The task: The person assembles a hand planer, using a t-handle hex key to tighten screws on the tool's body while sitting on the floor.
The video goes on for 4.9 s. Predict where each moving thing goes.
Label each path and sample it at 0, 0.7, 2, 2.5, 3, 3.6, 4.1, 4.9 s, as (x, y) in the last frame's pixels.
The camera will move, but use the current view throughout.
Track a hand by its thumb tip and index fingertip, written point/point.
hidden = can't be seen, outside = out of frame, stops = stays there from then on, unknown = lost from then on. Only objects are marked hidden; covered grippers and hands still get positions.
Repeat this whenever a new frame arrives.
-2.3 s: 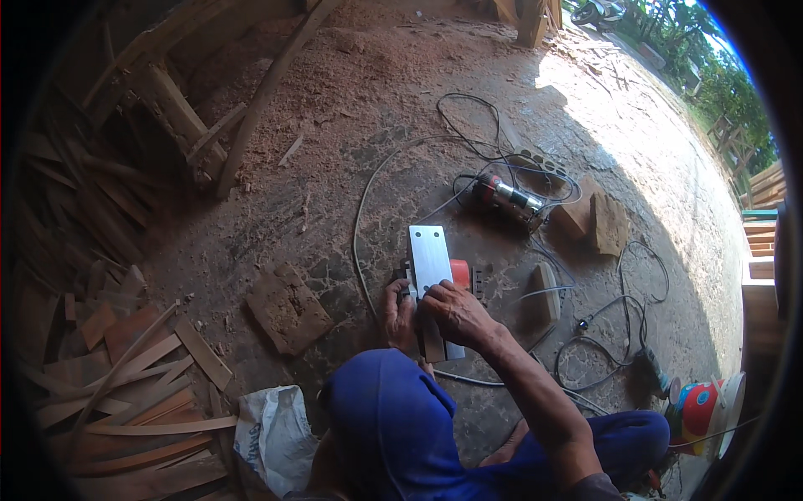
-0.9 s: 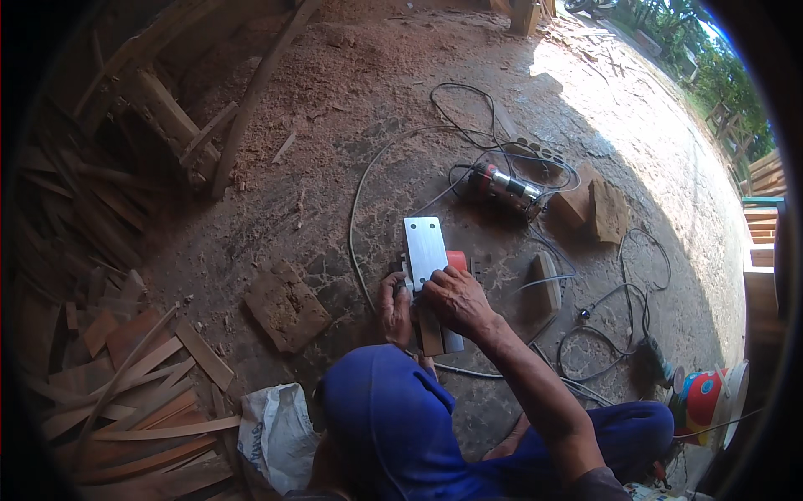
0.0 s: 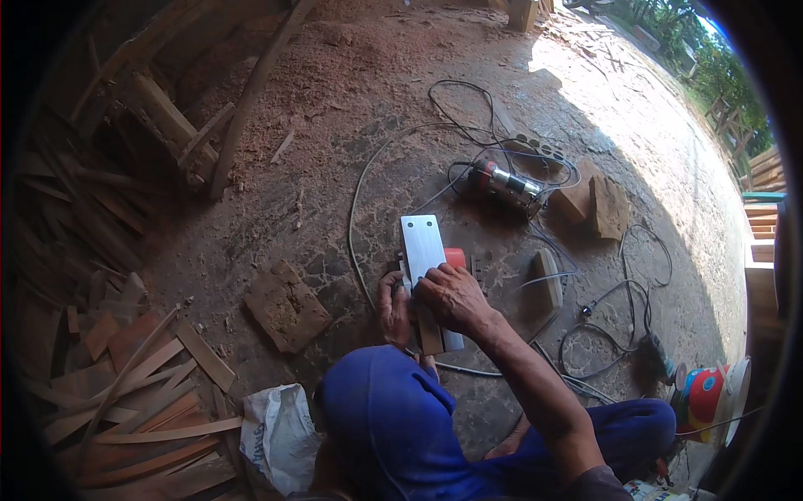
orange electric planer with silver sole: (429, 278) (423, 272) (422, 281) (418, 281) (419, 283) (416, 285) (416, 292) (417, 292)
black T-handle hex key: hidden (558, 362) (595, 234) (489, 222) (470, 223) (449, 240) (417, 241) (435, 245)
right hand: (428, 301)/(428, 294) (420, 299)/(424, 291) (590, 280)/(590, 273) (469, 261)/(478, 246) (451, 264)/(458, 247) (405, 266)/(435, 256) (418, 280)/(412, 267) (421, 282)/(417, 264)

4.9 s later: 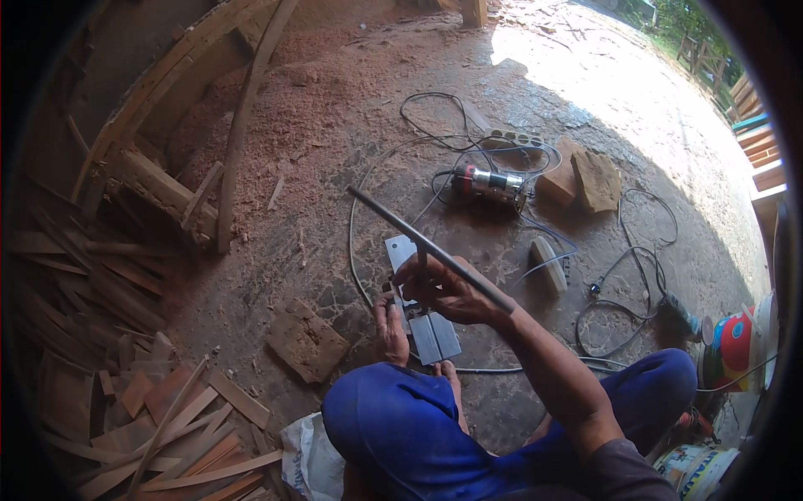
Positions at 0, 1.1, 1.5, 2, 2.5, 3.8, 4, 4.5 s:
black T-handle hex key: (423, 259) (423, 263) (419, 269) (422, 273) (421, 270) (413, 263) (403, 261) (420, 267)
right hand: (409, 296)/(403, 280) (424, 298)/(420, 288) (417, 296)/(424, 284) (418, 292)/(415, 281) (416, 296)/(411, 288) (411, 302)/(402, 289) (397, 293)/(411, 282) (408, 302)/(397, 288)

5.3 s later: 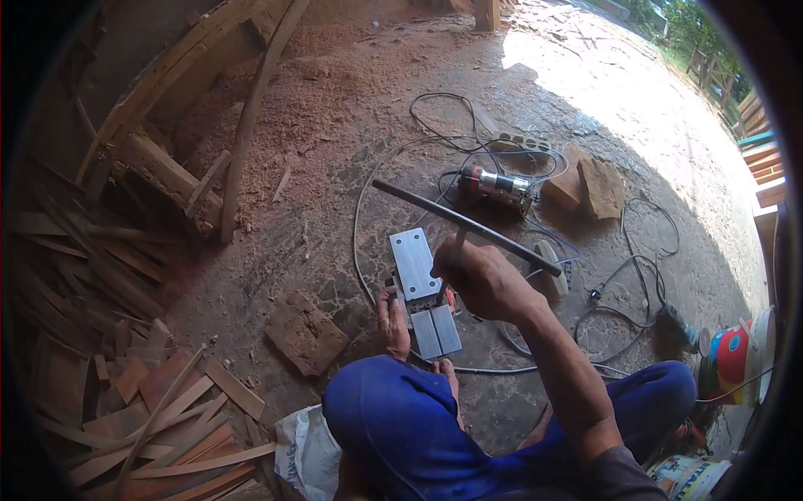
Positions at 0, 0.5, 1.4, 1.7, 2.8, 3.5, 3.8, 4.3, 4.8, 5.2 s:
black T-handle hex key: (459, 240) (450, 246) (456, 247) (454, 244) (477, 244) (464, 252) (463, 250) (453, 250) (444, 249) (439, 251)
right hand: (446, 269)/(446, 264) (444, 270)/(441, 261) (414, 268)/(434, 258) (429, 270)/(428, 261) (468, 234)/(460, 199) (460, 226)/(430, 219) (465, 224)/(433, 212) (447, 221)/(426, 211) (439, 220)/(409, 230) (435, 222)/(406, 223)

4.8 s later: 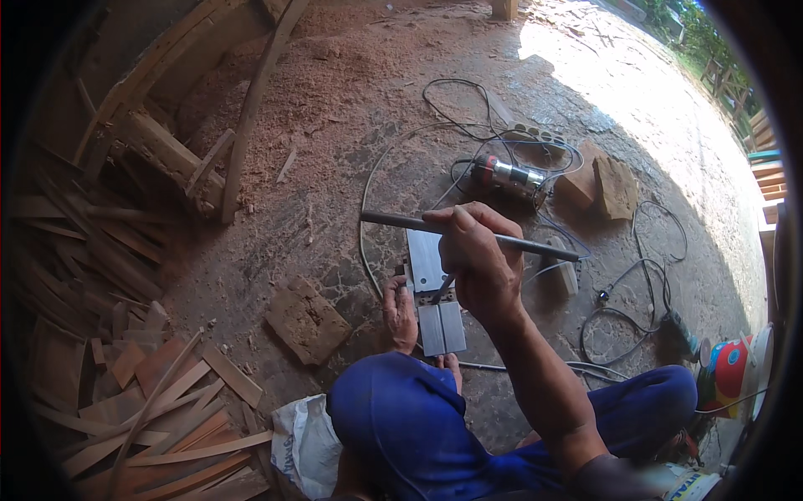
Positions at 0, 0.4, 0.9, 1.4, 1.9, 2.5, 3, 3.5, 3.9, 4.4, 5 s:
black T-handle hex key: (467, 244) (461, 246) (456, 237) (456, 235) (462, 195) (459, 250) (457, 253) (475, 252) (479, 249) (486, 250) (508, 275)
right hand: (465, 213)/(429, 220) (461, 214)/(427, 213) (434, 208)/(432, 179) (435, 212)/(429, 183) (462, 204)/(456, 190) (452, 260)/(442, 254) (450, 259)/(442, 253) (468, 262)/(459, 250) (473, 257)/(467, 251) (477, 255)/(472, 251) (497, 286)/(498, 276)

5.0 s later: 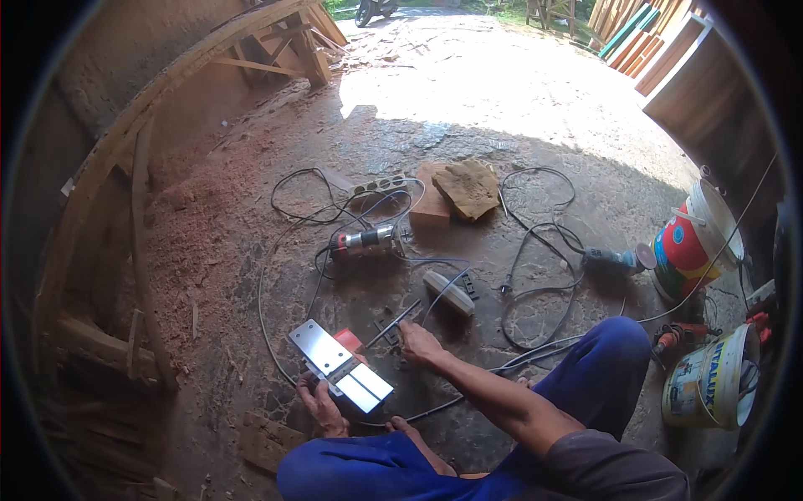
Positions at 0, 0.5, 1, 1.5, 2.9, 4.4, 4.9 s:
black T-handle hex key: (401, 329) (397, 347) stops
beige glasses case: (448, 292) (444, 291) (424, 271) (400, 312) (440, 316) (421, 350) (421, 350)
metal-framed eyeglasses: hidden hidden hidden hidden (445, 299) outside hidden
left hand: (320, 384)/(310, 374) (328, 390)/(313, 381) (347, 381)/(322, 368) (398, 316)/(396, 308) (429, 317)/(421, 306) unknown
right hand: (404, 341)/(402, 331) (447, 310)/(459, 287) (447, 286)/(428, 286) (412, 331)/(404, 320) (464, 308)/(464, 304) outside unknown

